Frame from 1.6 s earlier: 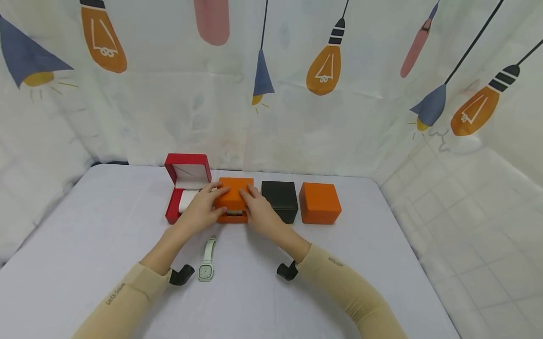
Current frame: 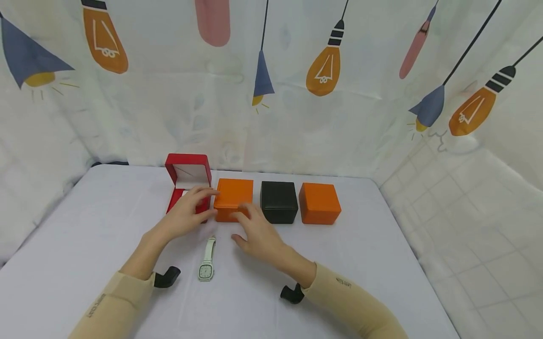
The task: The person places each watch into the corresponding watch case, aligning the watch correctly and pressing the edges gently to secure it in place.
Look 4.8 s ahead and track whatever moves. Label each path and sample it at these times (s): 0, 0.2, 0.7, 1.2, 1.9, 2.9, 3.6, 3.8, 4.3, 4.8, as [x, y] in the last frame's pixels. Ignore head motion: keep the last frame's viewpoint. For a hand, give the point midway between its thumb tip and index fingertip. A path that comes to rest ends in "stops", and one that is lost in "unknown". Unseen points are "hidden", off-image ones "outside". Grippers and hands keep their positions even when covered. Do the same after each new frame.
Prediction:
pale green wristwatch: [206, 267] [206, 267] [206, 267] [206, 267] [206, 267] [205, 266] [203, 265] [202, 264] [213, 258] [225, 242]
left hand: [207, 205] [200, 202] [187, 199] [181, 204] stops
right hand: [222, 228] [221, 235] [217, 249] [209, 258] [202, 261] [194, 265] [193, 271] [195, 269] [202, 259] [215, 241]

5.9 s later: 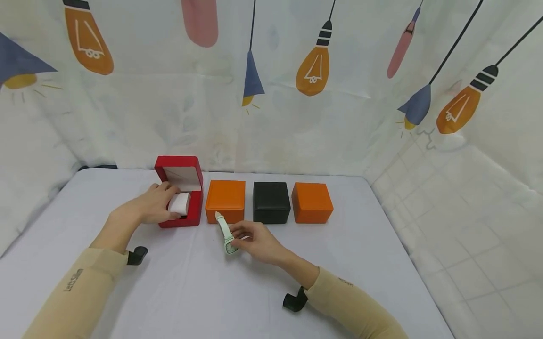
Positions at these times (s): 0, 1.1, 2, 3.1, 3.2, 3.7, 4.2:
pale green wristwatch: [229, 242] [239, 237] [241, 238] [249, 232] [250, 231] stops
white watch cushion: [179, 203] [180, 204] [187, 206] [196, 210] [197, 211] [211, 217] [223, 225]
left hand: [169, 206] [169, 209] [176, 209] [182, 211] [183, 211] [198, 218] [211, 226]
right hand: [219, 240] [230, 237] [233, 235] [242, 230] stops

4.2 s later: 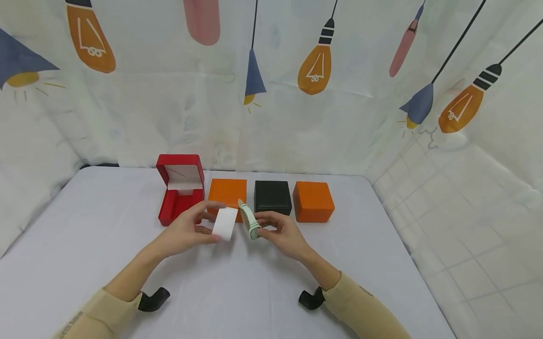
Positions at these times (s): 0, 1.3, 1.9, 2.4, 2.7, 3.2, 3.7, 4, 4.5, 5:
white watch cushion: [225, 223] [239, 226] [238, 223] [238, 222] stops
left hand: [213, 225] [228, 226] [227, 223] [227, 222] [228, 221] [229, 222] stops

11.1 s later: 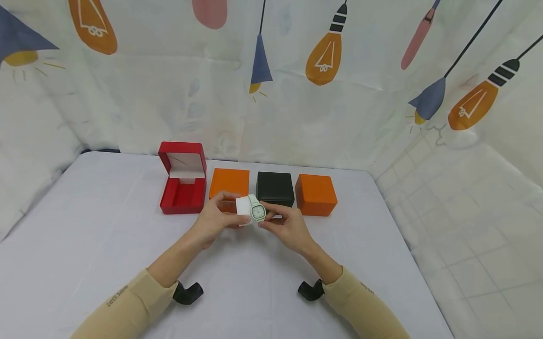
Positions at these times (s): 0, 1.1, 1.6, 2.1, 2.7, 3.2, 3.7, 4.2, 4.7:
pale green wristwatch: [258, 211] [257, 210] [256, 213] [260, 218] stops
white watch cushion: [246, 208] [245, 208] [246, 209] [250, 214] stops

